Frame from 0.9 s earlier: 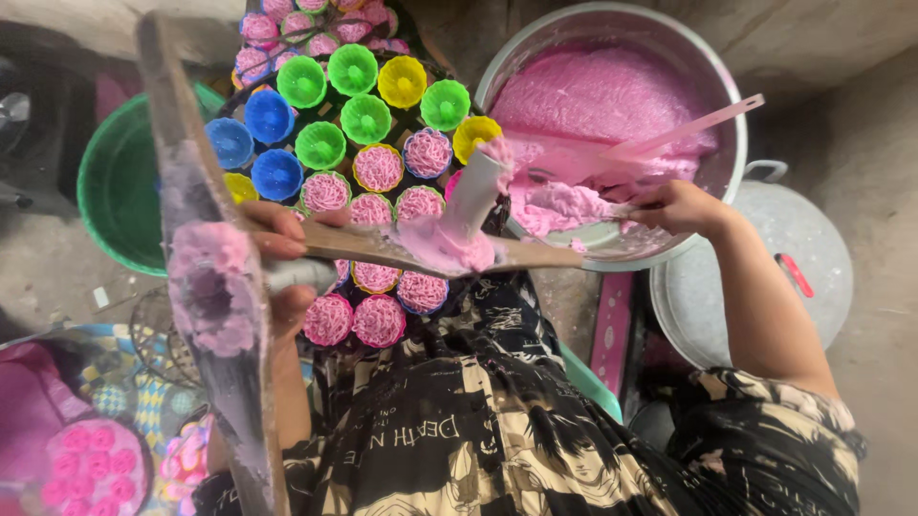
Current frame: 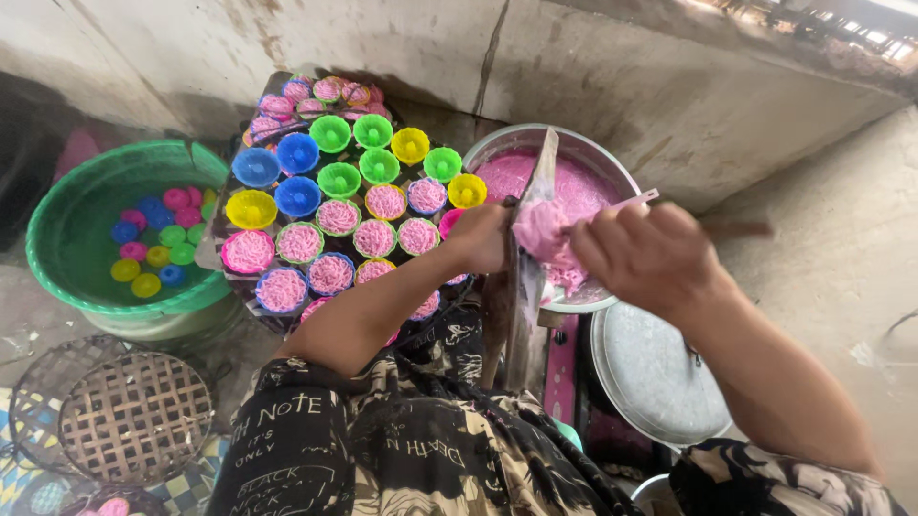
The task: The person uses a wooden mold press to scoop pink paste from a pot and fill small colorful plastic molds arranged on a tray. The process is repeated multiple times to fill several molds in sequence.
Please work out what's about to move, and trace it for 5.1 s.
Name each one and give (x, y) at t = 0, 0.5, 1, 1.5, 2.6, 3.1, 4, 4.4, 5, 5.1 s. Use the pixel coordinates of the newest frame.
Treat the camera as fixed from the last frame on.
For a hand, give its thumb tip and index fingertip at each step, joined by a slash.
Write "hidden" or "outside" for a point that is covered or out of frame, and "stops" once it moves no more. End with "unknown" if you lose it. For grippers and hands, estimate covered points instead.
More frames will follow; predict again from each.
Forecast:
wooden press base with metal cylinder: (534, 236) (518, 215) (542, 238) (536, 221) (526, 209) (512, 205) (492, 205) (396, 138) (385, 282) (389, 281)
wooden press handle with white plunger: (495, 312) (494, 293) (506, 307) (503, 294) hidden (504, 338) (492, 313) (501, 262) (534, 263) (522, 262)
wooden paste spatula: (660, 232) (711, 216) (676, 210) (694, 205) (597, 247) (597, 254) (596, 261) (570, 284) hidden hidden
left hand: (517, 248)/(513, 237) (508, 225)/(505, 208) (531, 242)/(526, 225) (523, 229)/(518, 214) (513, 214)/(512, 199) (502, 193)/(501, 185) (490, 215)/(492, 191) (455, 180)/(455, 153) (402, 293)/(400, 241) (396, 291)/(391, 254)
right hand: (577, 231)/(593, 228) (719, 225)/(746, 208) (604, 230)/(615, 214) (694, 206)/(713, 199) (602, 263)/(610, 252) (582, 256)/(600, 247) (593, 271)/(605, 259) (599, 255)/(584, 242) (531, 349)/(551, 228) (491, 342)/(563, 213)

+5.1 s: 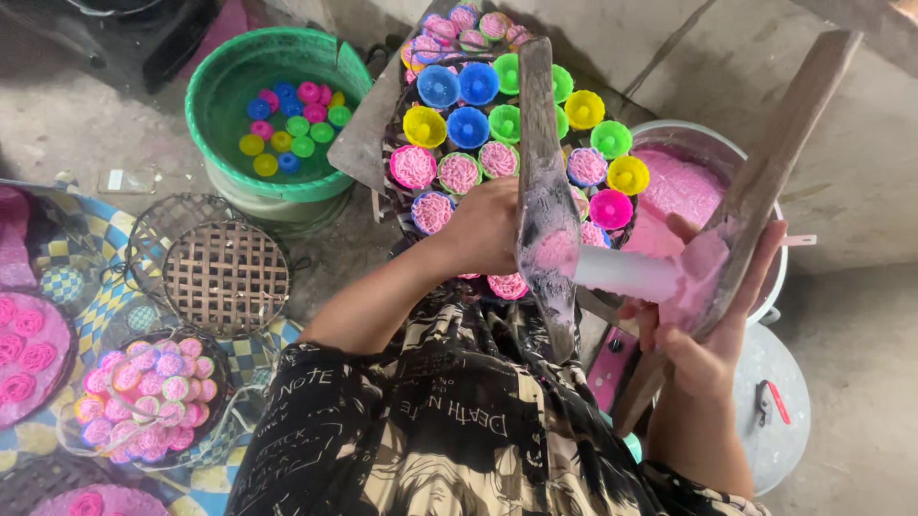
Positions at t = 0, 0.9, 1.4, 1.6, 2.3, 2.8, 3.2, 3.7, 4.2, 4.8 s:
wooden press base with metal cylinder: (548, 241) (444, 245) (278, 242) (296, 235) (323, 241) (330, 247) (378, 240) (374, 274) (442, 210) (503, 238)
wooden press handle with white plunger: (720, 269) (505, 237) (194, 231) (204, 212) (234, 210) (237, 204) (293, 184) (381, 180) (503, 179) (676, 202)
round tray of colorful molds: (514, 172) (514, 172) (508, 191) (514, 186) (494, 181) (493, 181) (510, 192) (522, 187) (529, 177) (529, 177)
left hand: (551, 252)/(560, 216) (462, 262)/(456, 235) (308, 268)/(319, 214) (332, 275)/(351, 206) (340, 224)/(370, 210) (341, 232)/(366, 204) (370, 231)/(381, 186) (412, 223)/(420, 169) (456, 235)/(455, 186) (403, 99)/outside
right hand: (665, 335)/(779, 235) (625, 286)/(646, 151) (637, 225)/(629, 232) (632, 238)/(625, 244) (618, 297)/(612, 285) (623, 231)/(609, 229) (600, 292)/(587, 291) (557, 316)/(545, 313) (641, 333)/(591, 296) (699, 355)/(562, 324)

